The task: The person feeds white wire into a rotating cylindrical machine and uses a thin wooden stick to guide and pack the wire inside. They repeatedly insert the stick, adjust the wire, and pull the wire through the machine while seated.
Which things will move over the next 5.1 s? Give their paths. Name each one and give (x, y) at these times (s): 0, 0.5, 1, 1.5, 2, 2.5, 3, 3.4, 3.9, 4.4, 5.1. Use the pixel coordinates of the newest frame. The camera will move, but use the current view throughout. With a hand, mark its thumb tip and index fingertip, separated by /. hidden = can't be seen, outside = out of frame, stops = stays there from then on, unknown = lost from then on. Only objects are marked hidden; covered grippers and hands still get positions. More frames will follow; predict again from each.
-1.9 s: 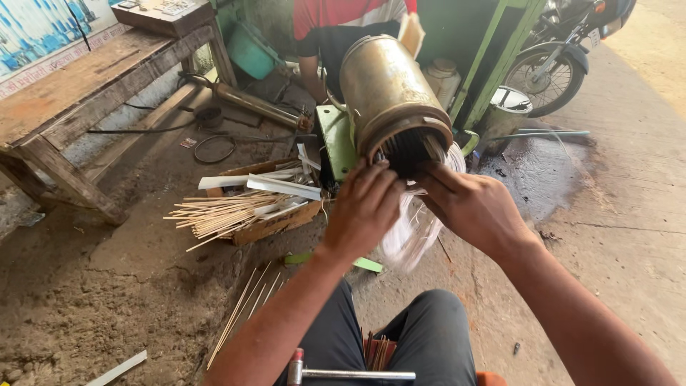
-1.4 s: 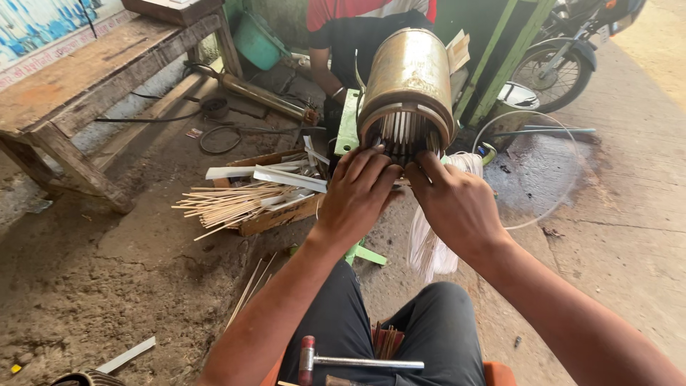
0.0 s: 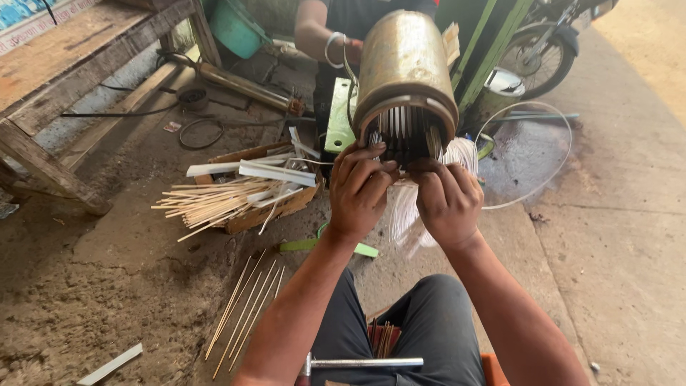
white wire coil with loose ends: hidden hidden hidden hidden hidden (469, 189) (512, 266) (498, 299) (452, 318) (465, 319) (469, 335)
left hand: (396, 169)/(388, 177) (403, 185)/(398, 170) (407, 185)/(404, 166) (400, 180)/(403, 161) (403, 182)/(404, 161) (403, 185)/(404, 162) (454, 273)/(450, 273) (466, 286)/(462, 282) (460, 293)/(455, 284) (428, 363)/(463, 341) (427, 328)/(450, 303)
right hand: (425, 173)/(421, 177) (412, 182)/(419, 171) (409, 177)/(423, 171) (408, 192)/(419, 173) (533, 193)/(517, 183) (477, 140)/(469, 151) (616, 227)/(583, 215) (569, 313)/(541, 284) (539, 337)/(533, 307) (557, 349)/(561, 321) (559, 355)/(553, 333)

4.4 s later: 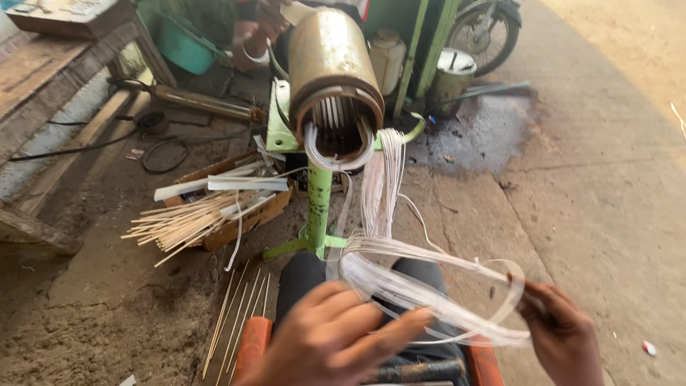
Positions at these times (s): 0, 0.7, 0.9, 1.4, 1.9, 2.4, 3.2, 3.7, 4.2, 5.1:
white wire coil with loose ends: (431, 292) (428, 305) (417, 306) (401, 285) (416, 306) (411, 315) (405, 297) (380, 344) (394, 369) (382, 345)
left hand: (385, 336)/(410, 308) (385, 305)/(402, 276) (442, 286)/(445, 264) (444, 267)/(438, 267) (452, 281)/(462, 270) (483, 318)/(498, 308) (399, 335)/(411, 317) (320, 358)/(335, 341) (366, 370)/(366, 349) (332, 336)/(357, 338)
right hand: (515, 304)/(514, 278) (515, 309)/(507, 289) (511, 313)/(504, 295) (469, 290)/(476, 274) (520, 333)/(499, 333) (507, 335)/(485, 328) (553, 324)/(536, 329) (469, 322)/(461, 309) outside (396, 304)/(380, 272)

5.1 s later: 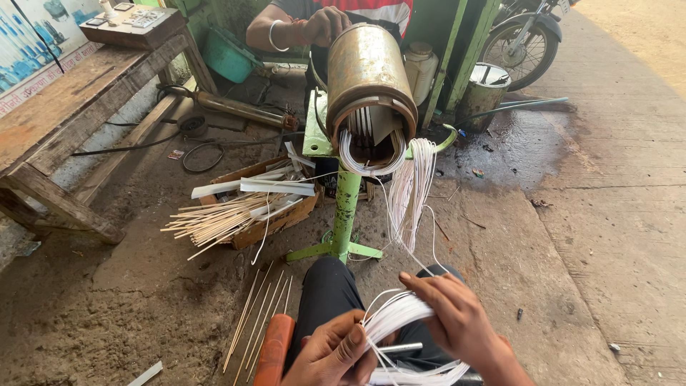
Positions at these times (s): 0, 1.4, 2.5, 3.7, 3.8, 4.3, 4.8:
white wire coil with loose ends: (405, 341) (383, 318) (406, 344) (373, 315) (372, 315) (366, 312) (390, 306)
left hand: (358, 326)/(381, 332) (320, 274)/(369, 287) (364, 358)/(395, 348) (324, 303)/(356, 247) (333, 312)/(361, 251) (335, 316)/(364, 246) (340, 292)/(348, 227)
right hand: (421, 303)/(407, 270) (428, 353)/(424, 342) (414, 312)/(392, 289) (403, 278)/(402, 256) (403, 273)/(404, 258) (402, 273)/(412, 289) (433, 366)/(463, 294)

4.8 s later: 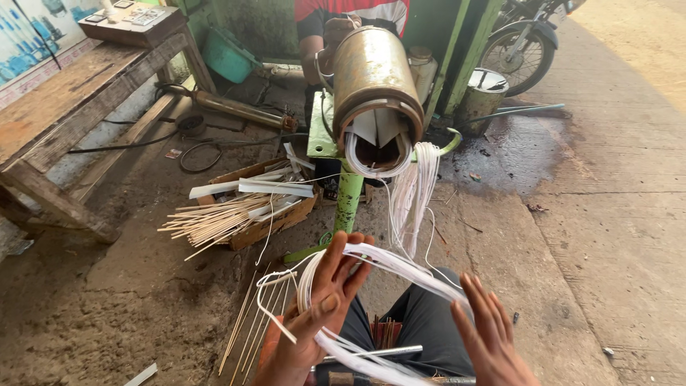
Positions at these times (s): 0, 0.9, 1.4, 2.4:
white wire coil with loose ends: (386, 313) (387, 325) (386, 339) (376, 332)
left hand: (337, 300)/(344, 234) (335, 311)/(339, 251) (315, 330)/(351, 338) (369, 357)/(404, 320)
right hand: (429, 372)/(458, 300) (470, 357)/(474, 328) (454, 359)/(451, 314) (417, 298)/(417, 293)

